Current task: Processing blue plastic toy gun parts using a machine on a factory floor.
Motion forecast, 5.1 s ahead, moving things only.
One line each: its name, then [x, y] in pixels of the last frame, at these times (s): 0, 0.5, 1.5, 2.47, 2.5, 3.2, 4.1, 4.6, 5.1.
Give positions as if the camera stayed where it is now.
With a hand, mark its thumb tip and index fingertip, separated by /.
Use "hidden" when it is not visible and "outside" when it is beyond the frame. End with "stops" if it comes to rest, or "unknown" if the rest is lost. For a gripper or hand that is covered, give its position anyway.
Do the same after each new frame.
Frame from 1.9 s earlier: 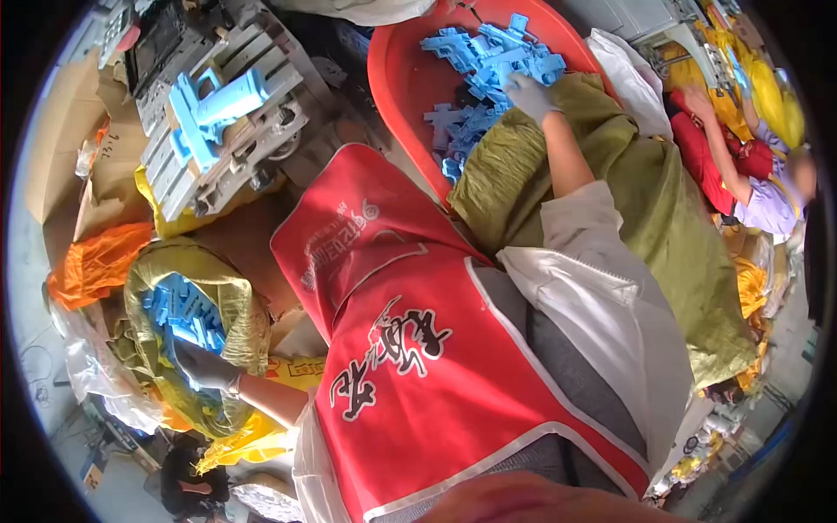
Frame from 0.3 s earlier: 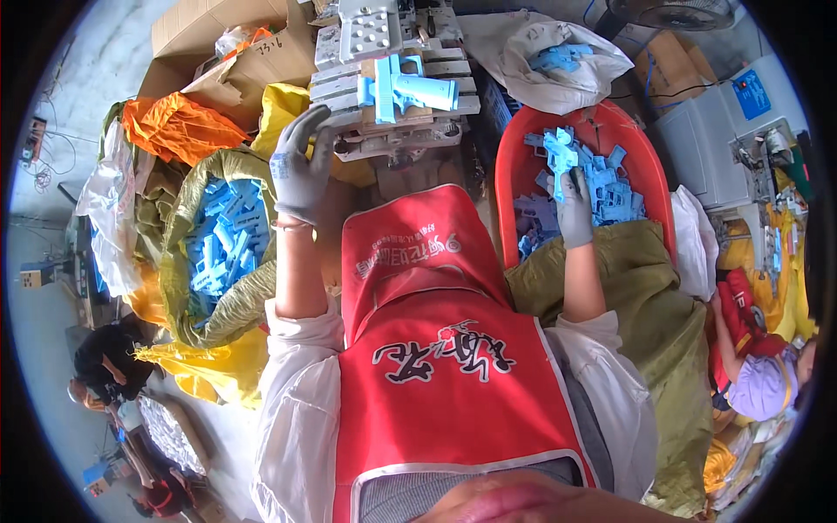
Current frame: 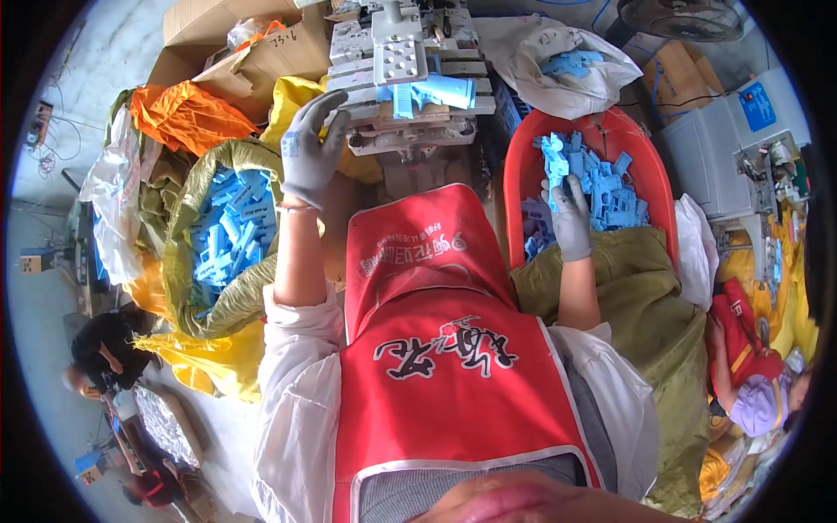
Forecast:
blue plastic toy gun: [556, 165] [553, 133] [415, 85] [415, 85] [415, 85] [415, 85] [197, 231] hidden hidden
blue plastic toy gun: hidden hidden hidden [580, 220] [580, 220] [580, 177] [422, 85] stops
left hand: [346, 115]/[343, 95] [371, 96]/[368, 76] [202, 258]/[192, 258] [285, 183]/[285, 174] [287, 180]/[287, 171] [351, 113]/[345, 92] [197, 241]/[188, 238] [243, 213]/[241, 208] [268, 203]/[268, 195]
right hand: [559, 189]/[558, 172] [556, 163]/[560, 138] [588, 150]/[595, 135] [584, 229]/[584, 217] [586, 227]/[587, 215] [588, 199]/[592, 186] [458, 100]/[447, 75] [559, 169]/[563, 164] [563, 194]/[564, 191]

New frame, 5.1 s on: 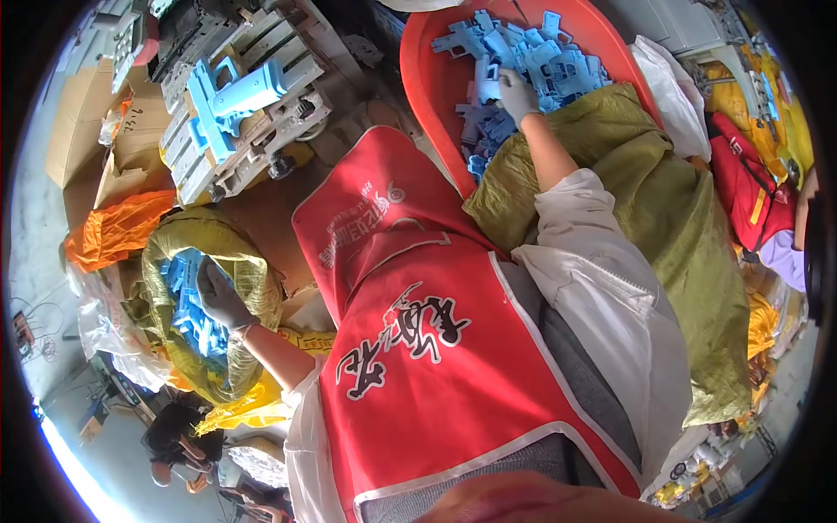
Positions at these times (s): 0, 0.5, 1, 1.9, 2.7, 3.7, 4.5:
blue plastic toy gun: [229, 102] [229, 102] [233, 102] [173, 338] hidden hidden hidden
blue plastic toy gun: [489, 81] [505, 62] [466, 47] [220, 89] [204, 92] [262, 69] [225, 101]
left hand: [208, 267]/[205, 258] [194, 234]/[188, 223] [215, 139]/[192, 116] [192, 345]/[189, 342] [195, 267]/[190, 257] [218, 275]/[213, 264] [235, 259]/[235, 249]
right hand: [497, 83]/[499, 78] [519, 78]/[524, 65] [508, 70]/[504, 53] [277, 73]/[253, 60] [247, 86]/[235, 44] [325, 62]/[305, 35] [413, 67]/[410, 56]

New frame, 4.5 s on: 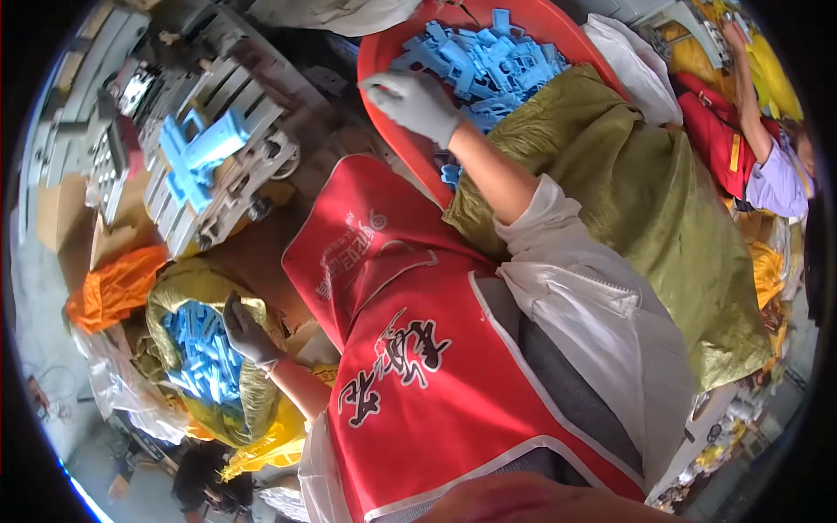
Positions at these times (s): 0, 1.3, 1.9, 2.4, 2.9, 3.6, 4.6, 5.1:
blue plastic toy gun: [196, 152] [196, 152] [198, 152] [159, 296] [191, 392] hidden hidden hidden
blue plastic toy gun: hidden [420, 88] [418, 64] [204, 135] [210, 143] [210, 143] [190, 147] [169, 277]
blue plastic toy gun: hidden hidden hidden hidden hidden [416, 109] [337, 55] [212, 109]
left hand: [234, 305]/[233, 295] [251, 278]/[244, 267] [191, 186]/[175, 168] [175, 319]/[165, 312] [198, 357]/[189, 352] [210, 312]/[202, 305] [182, 189]/[167, 173] [189, 299]/[181, 295]
right hand: [372, 91]/[367, 81] [425, 96]/[412, 77] [459, 48]/[449, 29] [235, 125]/[230, 107] [302, 78]/[291, 41] [418, 96]/[427, 92] [373, 73]/[361, 52] [257, 85]/[224, 81]

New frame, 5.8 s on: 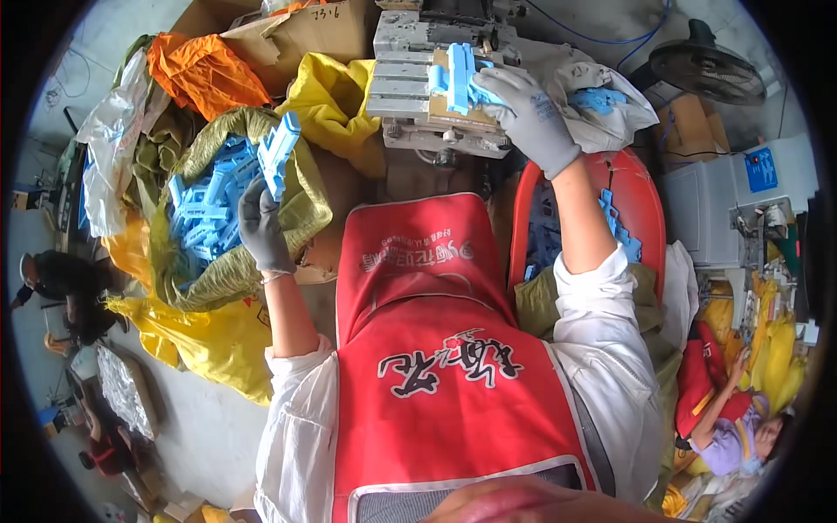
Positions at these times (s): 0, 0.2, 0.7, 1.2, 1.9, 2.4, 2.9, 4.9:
blue plastic toy gun: [277, 153] [278, 156] [175, 222] stops
blue plastic toy gun: [467, 81] [460, 85] [455, 93] stops
left hand: [266, 192]/[264, 181] [264, 199]/[259, 189] [202, 254]/[191, 253] [393, 262]/[388, 254] stops
right hand: [498, 111]/[480, 81] [497, 117]/[483, 85] [433, 235]/[425, 218] [426, 254]/[424, 249] [423, 255]/[420, 250] [474, 231]/[455, 231] [486, 239]/[461, 243] [601, 329]/[564, 389]

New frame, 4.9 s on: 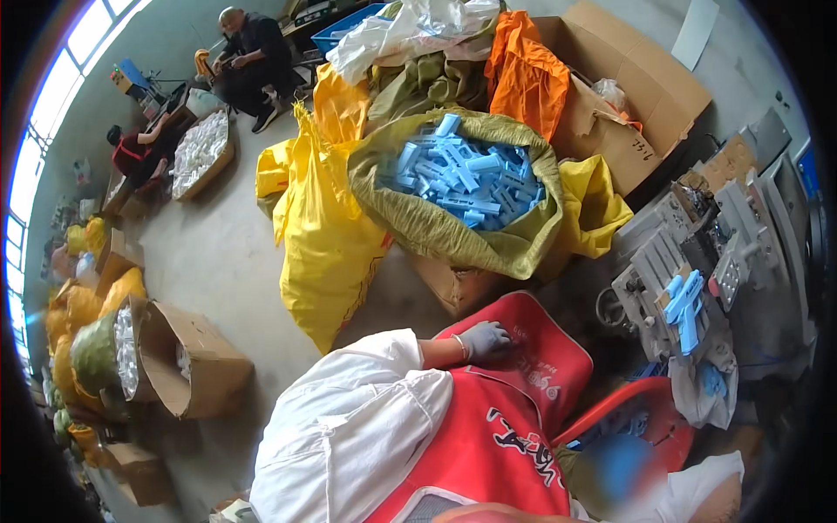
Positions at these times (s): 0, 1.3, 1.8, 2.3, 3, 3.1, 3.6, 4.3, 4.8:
blue plastic toy gun: hidden hidden hidden hidden hidden hidden hidden [601, 449] [678, 406]
left hand: [505, 355]/[507, 347] [504, 358]/[508, 351] [504, 358]/[508, 351] [493, 350]/[497, 347] [502, 363]/[501, 360] [503, 357]/[505, 352] [507, 352]/[507, 347] [629, 283]/[639, 274] [657, 287]/[670, 274]

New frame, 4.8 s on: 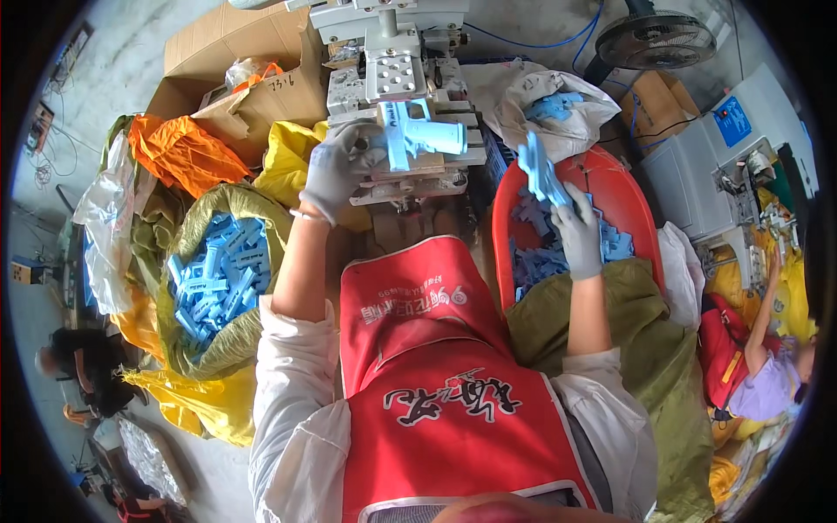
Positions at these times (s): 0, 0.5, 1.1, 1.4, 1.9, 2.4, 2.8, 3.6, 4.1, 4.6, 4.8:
blue plastic toy gun: [412, 133] [278, 220] hidden hidden hidden hidden hidden hidden hidden hidden hidden
blue plastic toy gun: [541, 174] [415, 136] [423, 132] stops
blue plastic toy gun: hidden hidden hidden hidden hidden [535, 262] [541, 264] [563, 220] [550, 217] stops
left hand: [379, 154]/[377, 131] [269, 257]/[261, 246] [224, 319]/[204, 316] [247, 326]/[240, 322] [254, 330]/[249, 321] [267, 326]/[264, 322] [244, 347]/[242, 338] [391, 152]/[388, 121] [390, 150]/[380, 117] [390, 151]/[380, 115] unknown
right hand: [560, 207]/[562, 186] [456, 152]/[448, 130] [545, 216]/[542, 202] [561, 244]/[564, 237] [527, 238]/[520, 230] [549, 261]/[539, 249] [548, 254]/[540, 252] [571, 252]/[557, 237] [567, 240]/[550, 228] stops

